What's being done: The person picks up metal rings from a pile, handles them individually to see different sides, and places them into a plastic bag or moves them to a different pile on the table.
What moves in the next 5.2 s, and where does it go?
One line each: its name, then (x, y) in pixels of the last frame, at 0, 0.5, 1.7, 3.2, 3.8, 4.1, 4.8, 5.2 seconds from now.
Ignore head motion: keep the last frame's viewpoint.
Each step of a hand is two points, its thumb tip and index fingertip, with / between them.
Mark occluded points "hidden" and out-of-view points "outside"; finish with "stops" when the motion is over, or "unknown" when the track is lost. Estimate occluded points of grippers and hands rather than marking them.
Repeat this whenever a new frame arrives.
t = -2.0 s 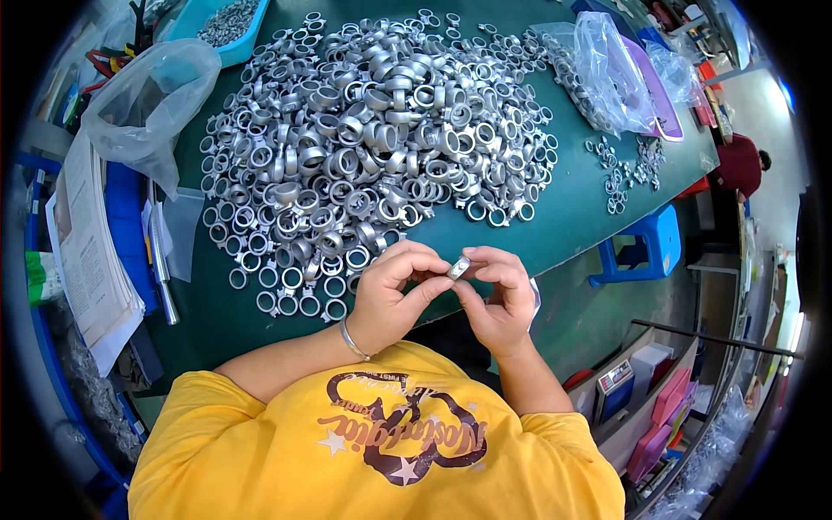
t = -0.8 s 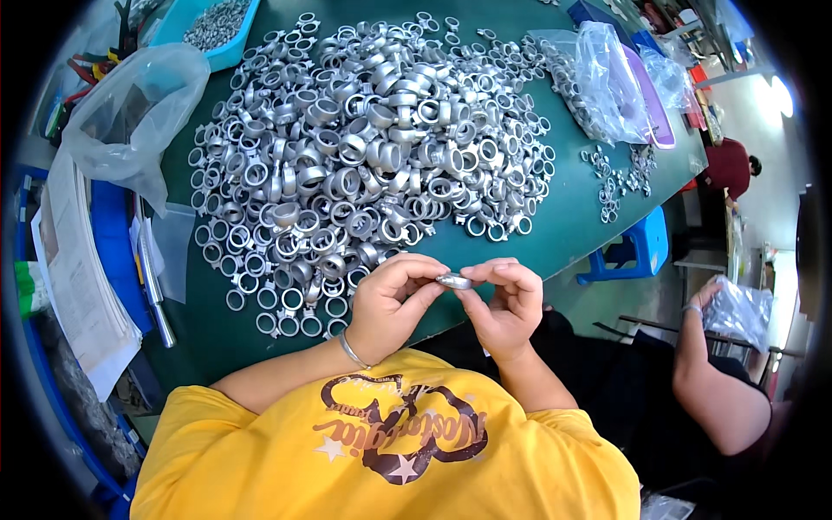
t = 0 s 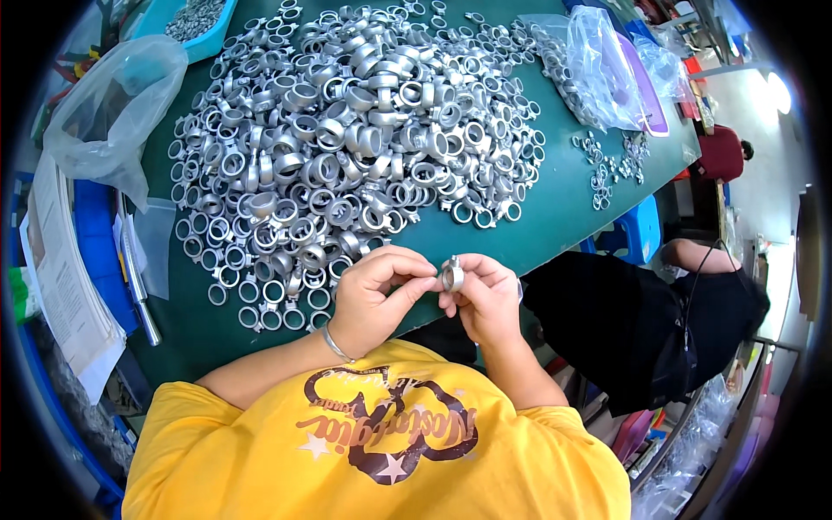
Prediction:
left hand: (427, 282)/(429, 273) (435, 294)/(438, 276) (439, 287)/(444, 279) (438, 289)/(442, 274) (437, 284)/(443, 279) (437, 284)/(448, 284) (434, 284)/(444, 288) (431, 281)/(437, 269)
right hand: (456, 271)/(447, 262) (454, 275)/(455, 261) (460, 281)/(481, 272) (457, 284)/(463, 276) (444, 298)/(454, 260) (449, 293)/(461, 268) (444, 297)/(457, 275) (549, 201)/(541, 198)

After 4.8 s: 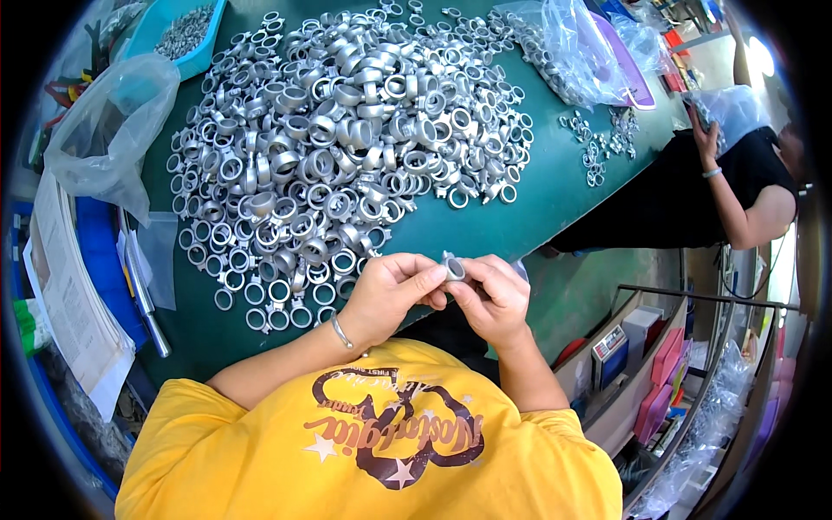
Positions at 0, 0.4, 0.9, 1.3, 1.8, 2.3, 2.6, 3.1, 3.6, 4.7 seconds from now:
silver metal ring: hidden hidden (526, 200) (479, 240) (448, 264) (430, 257) (420, 254) (413, 266) (414, 268) (420, 282)
silver metal ring: hidden hidden hidden hidden hidden (459, 252) (505, 194) (489, 234) (457, 266) (454, 283)
left hand: (437, 271)/(447, 274) (434, 268)/(439, 257) (429, 263)/(439, 256) (435, 267)/(443, 254) (445, 285)/(442, 249) (425, 259)/(439, 247) (424, 252)/(440, 261) (433, 265)/(438, 265) (441, 280)/(442, 263) (450, 294)/(449, 277)
right hand: (449, 283)/(459, 259) (541, 178)/(533, 176) (540, 176)/(525, 161) (504, 227)/(486, 188) (484, 248)/(455, 251) (450, 277)/(456, 264) (504, 205)/(504, 194) (494, 230)/(506, 225) (461, 282)/(473, 266) (455, 277)/(450, 264)

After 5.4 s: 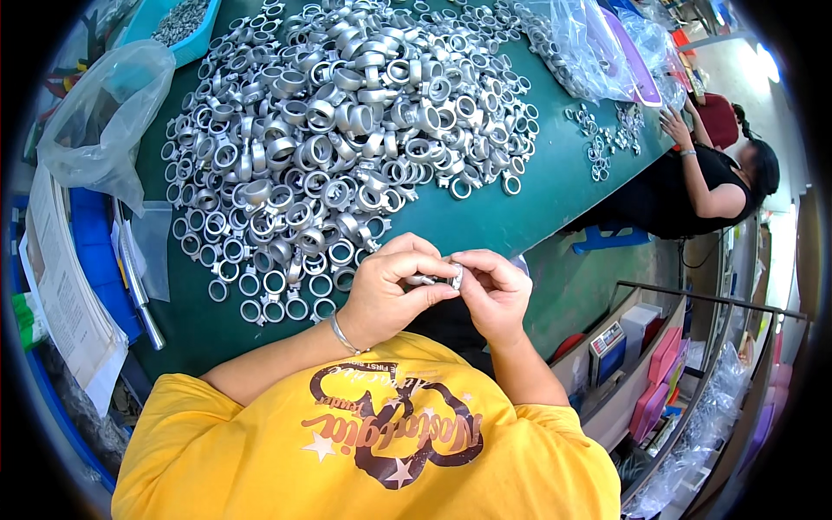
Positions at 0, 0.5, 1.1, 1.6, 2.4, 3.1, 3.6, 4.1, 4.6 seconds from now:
silver metal ring: (419, 278) (405, 262) (403, 261) (410, 256) (408, 261) (411, 269) (408, 269) stops
silver metal ring: (456, 276) (557, 147) hidden hidden hidden hidden hidden hidden hidden
silver metal ring: (511, 185) (511, 185) (511, 196) (450, 257) (451, 272) (456, 264) (434, 264) (412, 264) (411, 262)
silver metal ring: hidden hidden hidden hidden hidden hidden (462, 188) (449, 251) (456, 255)
left hand: (450, 293)/(452, 274) (437, 269)/(434, 258) (433, 265)/(429, 256) (438, 265)/(442, 246) (440, 272)/(438, 259) (444, 276)/(441, 267) (430, 254)/(433, 253) (445, 270)/(443, 262) (443, 267)/(439, 255)
right hand: (459, 270)/(456, 257) (559, 159)/(556, 144) (511, 195)/(514, 193) (448, 266)/(483, 250) (450, 269)/(443, 257) (460, 265)/(463, 262) (457, 203)/(464, 194) (451, 262)/(457, 256) (459, 268)/(465, 238)

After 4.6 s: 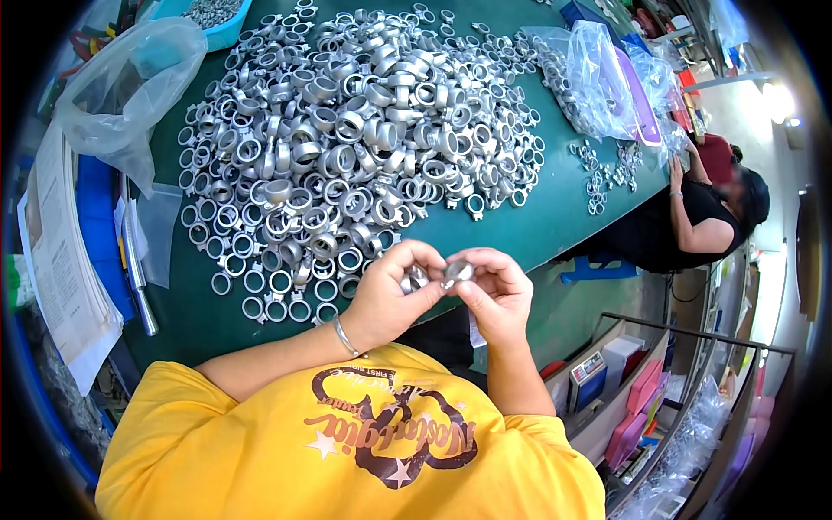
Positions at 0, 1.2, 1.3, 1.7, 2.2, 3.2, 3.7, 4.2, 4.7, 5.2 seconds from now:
silver metal ring: (407, 282) (406, 280) (406, 282) (408, 285) (407, 283) (405, 280) (407, 285) (409, 290) (400, 282) (386, 274)
silver metal ring: (419, 276) (416, 277) (416, 279) (418, 282) (417, 280) (417, 276) (419, 280) (421, 287) (410, 281) (394, 271)
silver metal ring: (474, 203) (450, 266) (450, 265) (455, 265) (456, 267) (460, 276) (455, 275) (461, 279) (468, 273) (476, 276)
right hand: (460, 286)/(468, 258) (453, 278)/(460, 269) (466, 269)/(471, 253) (461, 284)/(470, 257) (460, 288)/(469, 265) (455, 287)/(468, 270) (459, 281)/(466, 255) (459, 278)/(465, 260) (464, 268)/(452, 267) (473, 275)/(456, 277)

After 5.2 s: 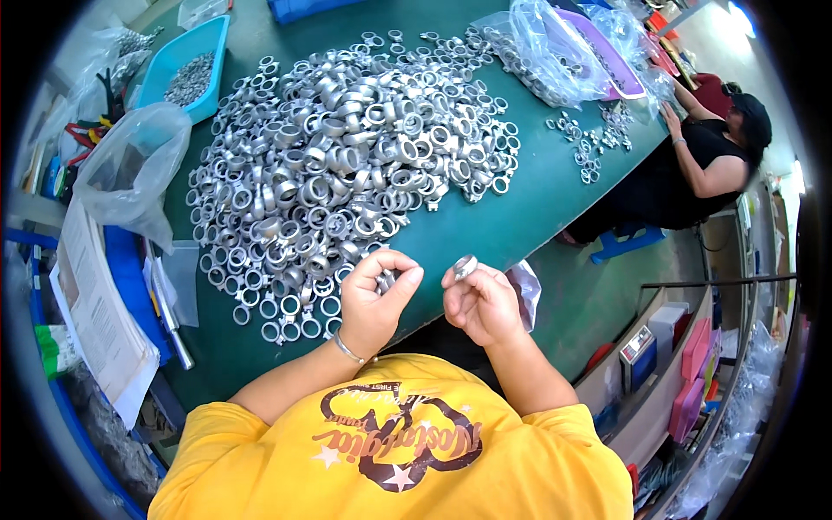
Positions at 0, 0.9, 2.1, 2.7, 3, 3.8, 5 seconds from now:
silver metal ring: (382, 282) (334, 322) (325, 327) (333, 321) hidden hidden (346, 336)
silver metal ring: (389, 278) (342, 317) (333, 321) (342, 315) hidden hidden (353, 330)
silver metal ring: (464, 268) (399, 297) hidden (429, 296) (419, 304) (430, 306) (423, 294)
silver metal ring: hidden hidden (378, 255) (370, 295) (383, 302) (401, 312) (386, 308)
left hand: (415, 273)/(411, 269) (368, 313)/(364, 306) (361, 319)/(349, 312) (369, 312)/(367, 305) (380, 326)/(377, 315) stops
right hand: (469, 269)/(452, 275) (401, 293)/(397, 291) (373, 266)/(386, 256) (399, 289)/(395, 274) (389, 305)/(383, 293) (402, 305)/(399, 292) (399, 299)/(390, 289)

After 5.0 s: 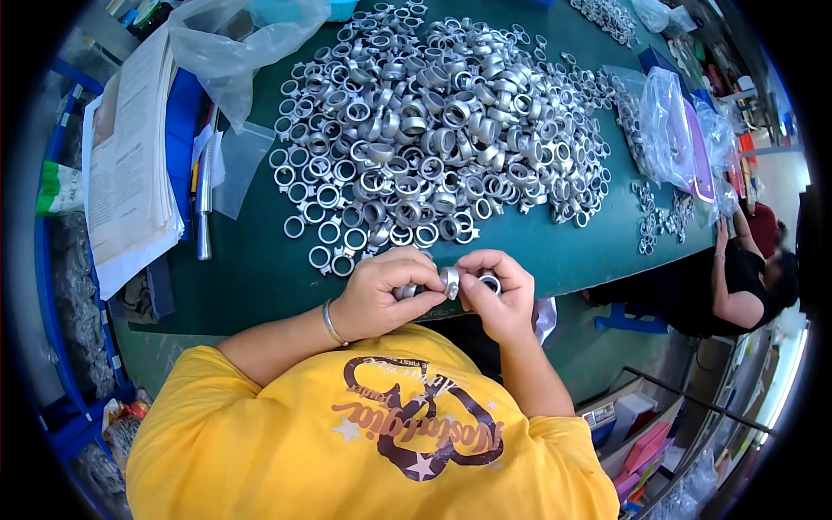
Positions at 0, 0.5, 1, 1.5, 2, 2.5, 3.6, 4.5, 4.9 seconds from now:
silver metal ring: (489, 283) (480, 286) (516, 272) (495, 270) (487, 296) (488, 293) hidden hidden hidden
silver metal ring: (450, 282) (453, 286) (504, 268) (484, 264) (475, 285) (475, 284) hidden hidden hidden
silver metal ring: hidden hidden hidden (460, 251) (447, 280) (453, 291) hidden hidden hidden
silver metal ring: hidden hidden hidden hidden hidden hidden hidden (476, 273) (462, 286)
left hand: (437, 298)/(438, 288) (434, 296)/(437, 286) (429, 284)/(426, 277) (429, 284)/(428, 275) (438, 299)/(438, 288) (433, 296)/(437, 285) (420, 243)/(420, 243) (449, 303)/(452, 294) (450, 303)/(450, 291)
right hand: (463, 278)/(460, 265) (461, 294)/(450, 270) (496, 267)/(489, 260) (459, 266)/(462, 257) (455, 283)/(457, 272) (457, 297)/(453, 273) (566, 311)/(556, 309) (479, 270)/(475, 264) (469, 282)/(475, 275)

